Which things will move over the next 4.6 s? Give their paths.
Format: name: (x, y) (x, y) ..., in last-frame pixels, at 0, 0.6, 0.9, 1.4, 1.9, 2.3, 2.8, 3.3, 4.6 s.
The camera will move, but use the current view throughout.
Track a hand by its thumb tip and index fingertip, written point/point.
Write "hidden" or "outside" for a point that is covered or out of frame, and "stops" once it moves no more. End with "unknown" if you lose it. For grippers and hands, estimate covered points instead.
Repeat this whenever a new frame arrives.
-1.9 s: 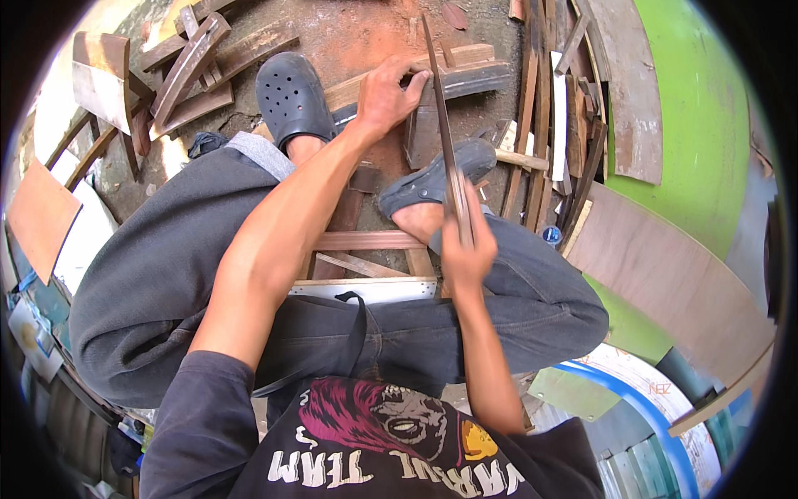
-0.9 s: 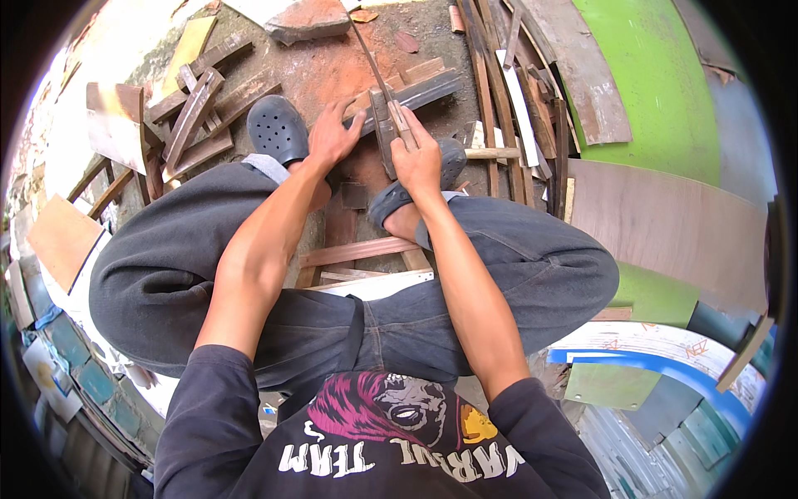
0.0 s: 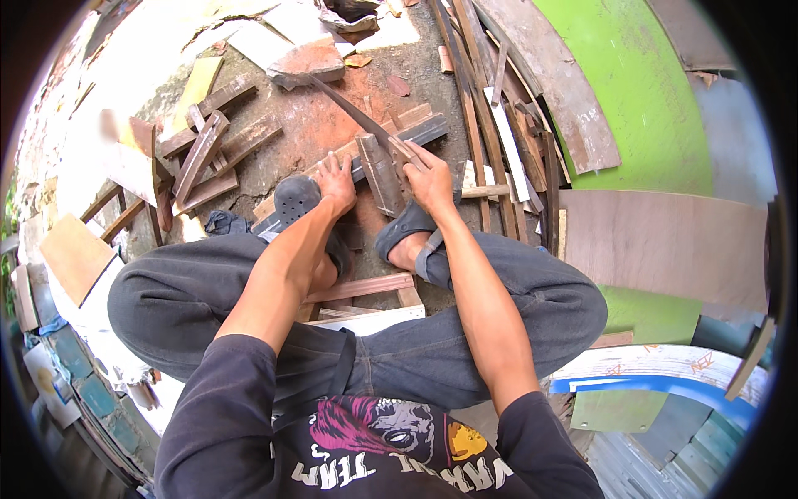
hand saw with wooden handle: (369, 125) (392, 134) (402, 136) (392, 132) (383, 130) (387, 137) stops
left hand: (349, 192)/(345, 154) (348, 189)/(342, 147) (345, 186)/(352, 147) (347, 183)/(363, 144) (372, 172)/(365, 134) (387, 150)/(379, 126) (384, 144)/(380, 142) (382, 146)/(377, 145) (379, 152)/(378, 144)
right hand: (409, 165)/(408, 143) (401, 192)/(412, 166) (409, 193)/(421, 167) (394, 184)/(408, 160) (387, 178)/(401, 150) (388, 183)/(405, 158) (388, 177)/(405, 153) (389, 180)/(402, 157) (385, 184)/(399, 158)

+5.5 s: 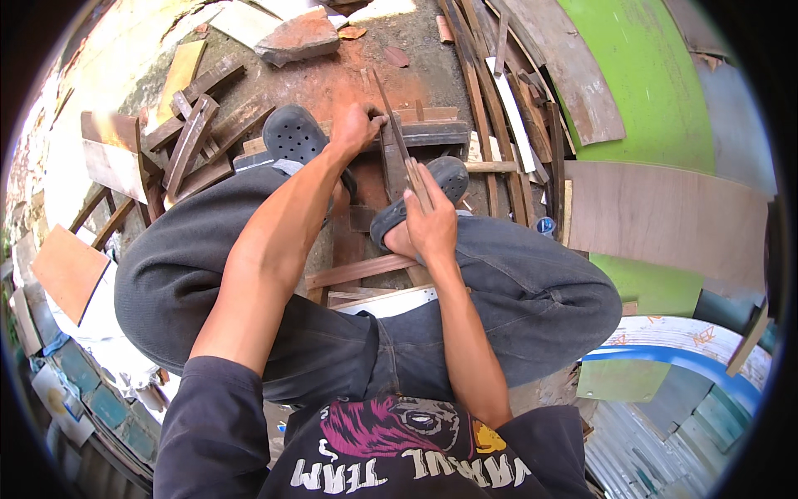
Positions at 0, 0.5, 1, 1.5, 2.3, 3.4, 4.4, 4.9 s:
hand saw with wooden handle: (401, 146) (400, 164) (402, 170) (404, 182) (394, 118) (400, 136) (408, 109) (400, 120)
left hand: (388, 120)/(382, 118) (384, 120)/(378, 118) (383, 121)/(376, 119) (383, 123)/(376, 120) (390, 121)/(384, 120) (390, 120)/(380, 115) (397, 98)/(391, 88) (390, 112)/(381, 105)
right hand: (412, 196)/(424, 170) (412, 212)/(422, 183) (415, 229)/(423, 193) (416, 239)/(421, 205) (407, 171)/(415, 141) (416, 179)/(421, 166) (420, 159)/(426, 137) (416, 165)/(418, 151)

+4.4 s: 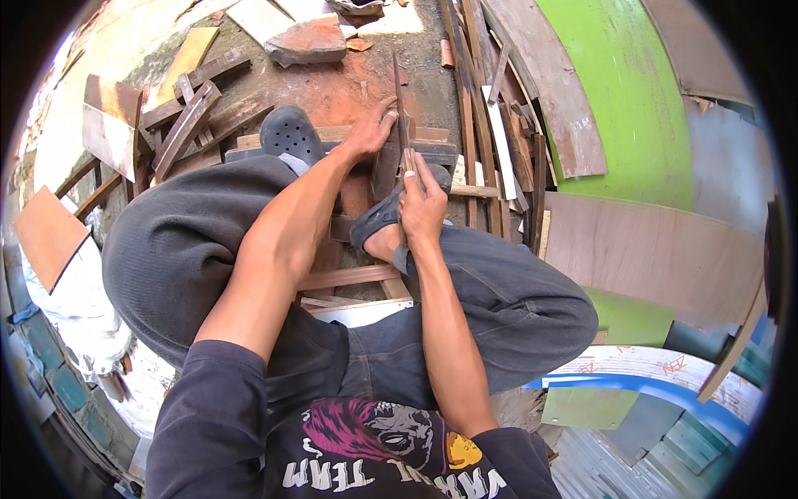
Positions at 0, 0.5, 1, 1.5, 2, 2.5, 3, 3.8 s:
hand saw with wooden handle: (403, 125) (393, 134) (395, 132) (395, 132) (407, 167) (399, 155) (395, 169) (461, 148)
left hand: (393, 114)/(388, 104) (384, 127)/(375, 119) (384, 122)/(377, 113) (380, 119)/(376, 113) (385, 121)/(383, 118) (381, 124)/(377, 120) (379, 126)/(374, 123) (387, 131)/(383, 124)
right hand: (408, 174)/(416, 155) (403, 180)/(406, 167) (401, 179)/(409, 160) (397, 177)/(407, 159) (415, 219)/(420, 200) (409, 191)/(413, 175) (402, 216)/(409, 194) (461, 276)/(470, 249)

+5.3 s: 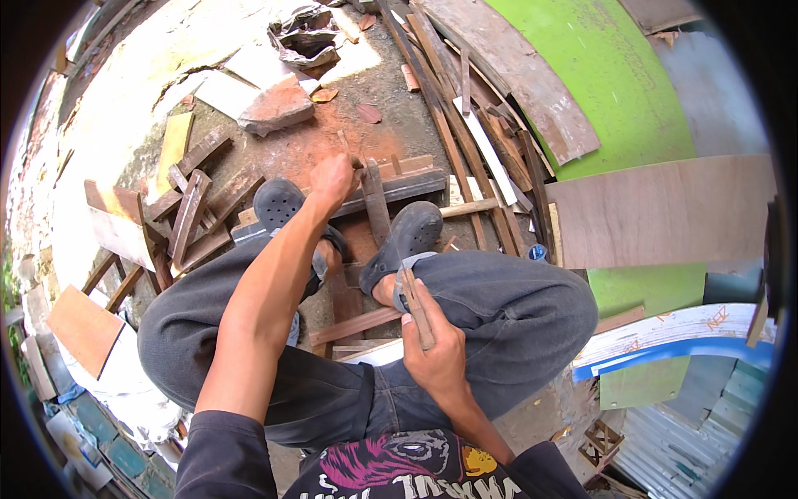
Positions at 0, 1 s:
hand saw with wooden handle: (393, 243) (386, 228)
right hand: (410, 318)/(420, 281) (404, 285)/(404, 250)

